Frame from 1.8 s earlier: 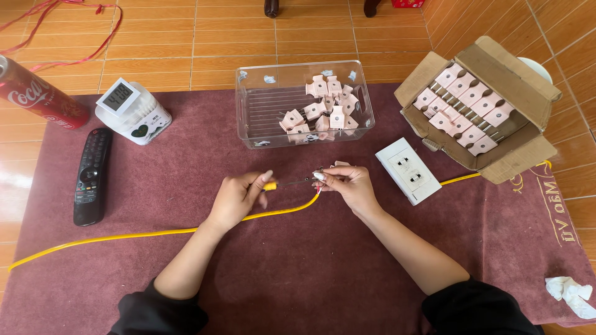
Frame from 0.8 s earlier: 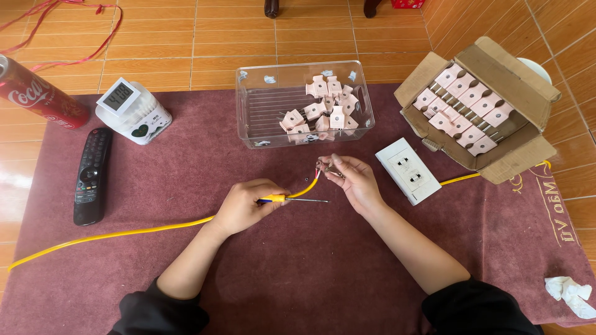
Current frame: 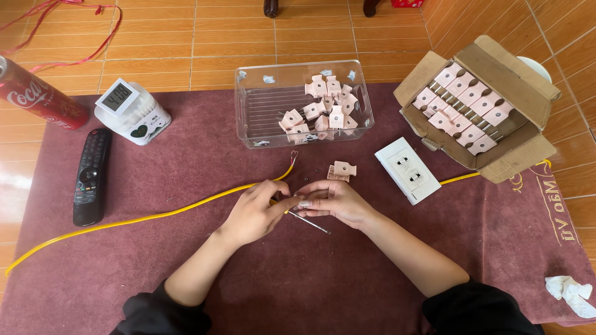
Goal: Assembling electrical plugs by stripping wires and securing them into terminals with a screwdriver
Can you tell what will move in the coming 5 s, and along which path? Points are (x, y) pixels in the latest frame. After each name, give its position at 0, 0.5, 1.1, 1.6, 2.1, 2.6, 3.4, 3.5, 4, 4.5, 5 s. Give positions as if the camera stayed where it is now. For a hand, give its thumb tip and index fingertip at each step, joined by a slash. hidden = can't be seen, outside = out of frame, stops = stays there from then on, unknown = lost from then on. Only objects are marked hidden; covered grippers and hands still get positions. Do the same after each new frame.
yellow and blue screwdriver: (288, 212) (279, 199) (278, 199) (275, 197) (280, 203) (279, 202) (284, 185) (286, 186) (284, 195) (284, 193) (282, 189)
pink plug housing half: (345, 168) (345, 168) (332, 169) (302, 208) (300, 207) (303, 214) (326, 173) stops
metal plug prong: (314, 179) (293, 190) (291, 192) (295, 193) (297, 201) (299, 203) (319, 167) stops
left hand: (286, 202)/(294, 200) (280, 192)/(285, 189) (279, 193)/(287, 190) (285, 198)/(288, 195) (288, 204)/(292, 203) (290, 205)/(290, 204) (281, 193)/(286, 183) (281, 194)/(286, 183) (280, 198)/(284, 192) (280, 196)/(281, 189) (287, 194)/(289, 185)
right hand: (307, 203)/(300, 193) (305, 199)/(300, 188) (333, 176)/(330, 156) (305, 209)/(297, 196) (301, 212)/(296, 208) (302, 209)/(301, 216) (323, 178)/(319, 172) (322, 178)/(319, 168) (323, 179)/(319, 166) (323, 178)/(318, 171) (322, 177)/(329, 190)

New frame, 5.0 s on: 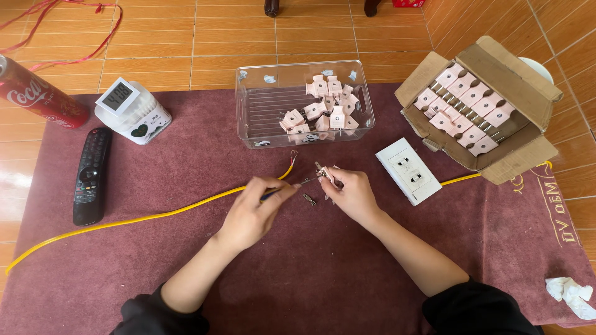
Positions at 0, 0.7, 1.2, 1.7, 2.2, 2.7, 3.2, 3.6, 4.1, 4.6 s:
pink plug housing half: (327, 174) (327, 174) (328, 172) (313, 189) (317, 187) (309, 199) (307, 202) (305, 206) (309, 212) (314, 195)
metal plug prong: (319, 169) (321, 170) (325, 164) (311, 181) (315, 177) (303, 188) (300, 191) (297, 196) (306, 199) (318, 183)
metal plug prong: (309, 199) (309, 199) (309, 199) (301, 200) (294, 198) (290, 199) (293, 200) (294, 204) (299, 203) (310, 184)
left hand: (288, 195)/(289, 186) (286, 194)/(292, 182) (281, 187)/(285, 180) (283, 194)/(286, 181) (289, 198)/(291, 199) (288, 198)/(289, 193) (289, 199)/(291, 198) (291, 202)/(292, 201) (281, 198)/(278, 184) (267, 204)/(275, 181)
right hand: (322, 178)/(330, 191) (322, 177)/(332, 191) (325, 173)/(325, 180) (309, 185)/(306, 191) (313, 185)/(305, 186) (309, 192)/(303, 199) (308, 194)/(301, 200) (303, 206)/(301, 210) (306, 211)/(301, 211) (312, 197)/(306, 193)

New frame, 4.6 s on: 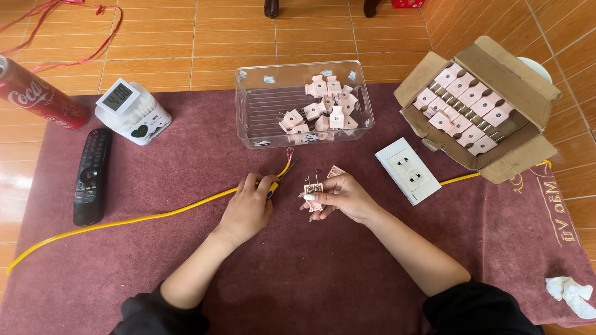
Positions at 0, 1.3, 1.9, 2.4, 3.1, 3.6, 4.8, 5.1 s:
yellow and blue screwdriver: (276, 185) (282, 198) (282, 197) (285, 195) (279, 191) (279, 191) (280, 182) (279, 182)
pink plug housing half: (314, 195) (324, 174) (325, 174) (327, 173) (325, 175) (324, 176) (336, 181) (334, 187)
metal plug prong: (318, 183) (330, 168) (330, 167) (331, 167) (327, 168) (326, 169) hidden hidden
metal plug prong: (309, 184) (321, 166) (322, 165) (324, 166) (320, 167) (319, 169) hidden hidden
left hand: (267, 204)/(275, 181) (280, 203)/(283, 195) (281, 198)/(283, 192) (282, 200)/(284, 192) (288, 195)/(293, 182) (280, 192)/(280, 175) (271, 189)/(274, 181) (272, 197)/(275, 184)
right hand: (311, 198)/(306, 193) (320, 179)/(323, 169) (321, 178)/(325, 167) (322, 177)/(326, 167) (321, 180)/(324, 170) (320, 183)/(321, 172) (334, 188)/(335, 177) (333, 196)/(335, 185)

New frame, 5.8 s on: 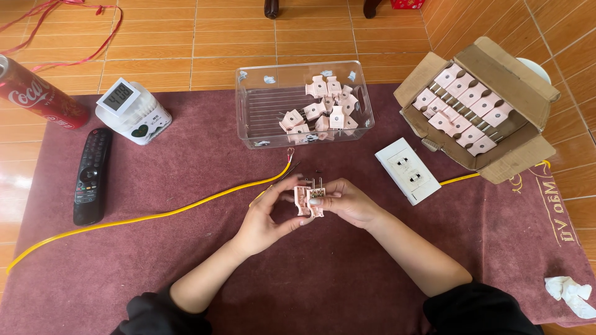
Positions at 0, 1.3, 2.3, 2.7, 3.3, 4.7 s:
pink plug housing half: (317, 200) (306, 199) (306, 201) (305, 200) (305, 198) (342, 163)
pink plug housing half: (303, 200) (299, 201) (302, 202) (301, 200) (303, 198) (340, 163)
metal plug prong: (320, 186) (305, 181) (308, 184) (304, 182) (306, 181) (334, 151)
metal plug prong: (314, 187) (298, 181) (304, 184) (298, 182) (298, 181) (329, 156)
left hand: (310, 223)/(298, 175) (306, 217)/(302, 190) (309, 217)/(305, 194) (306, 216)/(303, 190) (294, 199)/(289, 170) (271, 201)/(277, 179)
right hand: (314, 203)/(307, 197) (304, 206)/(299, 192) (303, 210)/(298, 198) (303, 207)/(300, 194) (306, 201)/(298, 194) (345, 166)/(348, 165)

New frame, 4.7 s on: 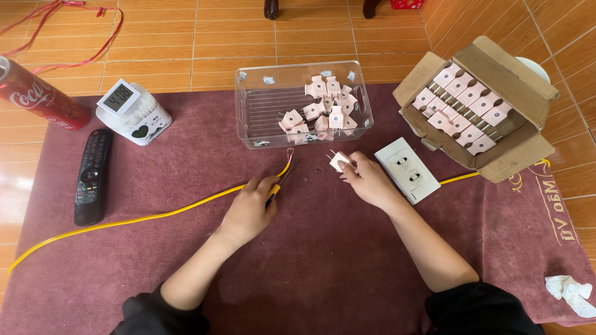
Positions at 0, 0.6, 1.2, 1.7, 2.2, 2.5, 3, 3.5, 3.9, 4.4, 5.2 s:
yellow and blue screwdriver: (276, 189) (269, 169) (280, 179) (283, 178) (274, 173) stops
pink plug housing half: (341, 163) (330, 158) (331, 157) (335, 156) (324, 163) stops
pink plug housing half: (339, 164) (329, 158) (330, 158) (334, 157) (324, 164) stops
metal plug prong: (332, 152) (328, 144) (334, 143) (339, 141) (328, 148) (324, 150) stops
metal plug prong: (328, 156) (321, 146) (327, 143) (331, 141) (320, 148) (317, 150) stops
left hand: (270, 202)/(276, 180) (267, 174)/(263, 166) (278, 188)/(277, 176) (281, 189)/(282, 175) (264, 180)/(266, 170) (263, 181)/(265, 171) stops
right hand: (344, 166)/(347, 165) (332, 156)/(328, 159) (328, 160)/(330, 160) (330, 158)/(333, 158) (322, 169)/(322, 164) stops

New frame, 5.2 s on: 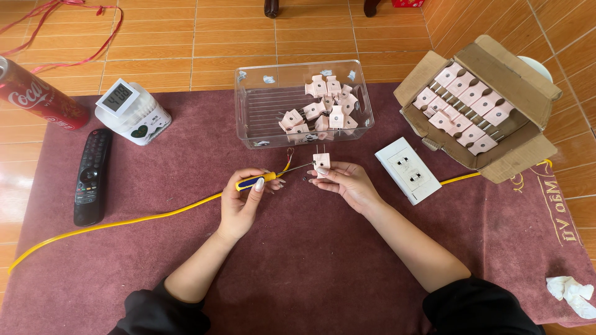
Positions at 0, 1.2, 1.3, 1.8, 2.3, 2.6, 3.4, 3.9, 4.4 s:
yellow and blue screwdriver: (272, 176) (275, 177) (277, 178) (283, 182) (274, 179) (275, 178) (268, 173) (264, 171) (274, 172)
pink plug housing half: (321, 164) (319, 166) (319, 166) (321, 166) (332, 162) (334, 159) (322, 172) (326, 168) (326, 165)
pink plug housing half: (321, 165) (319, 167) (319, 167) (320, 167) (330, 163) (333, 160) (318, 173) (324, 168) (326, 166)
metal plug prong: (324, 149) (322, 151) (322, 151) (324, 151) (336, 146) (339, 144) (322, 156) (331, 152) (329, 150)
metal plug prong: (317, 149) (314, 152) (314, 152) (316, 151) (329, 146) (333, 144) (317, 156) (324, 152) (322, 150)
left hand: (261, 182)/(263, 172) (264, 182)/(267, 172) (266, 184)/(268, 173) (278, 191)/(279, 179) (267, 180)/(269, 175) (270, 177)/(270, 174) (252, 169)/(261, 168) (247, 168)/(257, 167) (273, 182)/(273, 166)
right hand: (323, 172)/(319, 166) (321, 174)/(316, 168) (321, 175)/(317, 168) (323, 172)/(318, 167) (331, 158)/(327, 160) (330, 159)/(329, 157) (322, 176)/(314, 172) (324, 173)/(319, 170) (324, 171)/(325, 166)

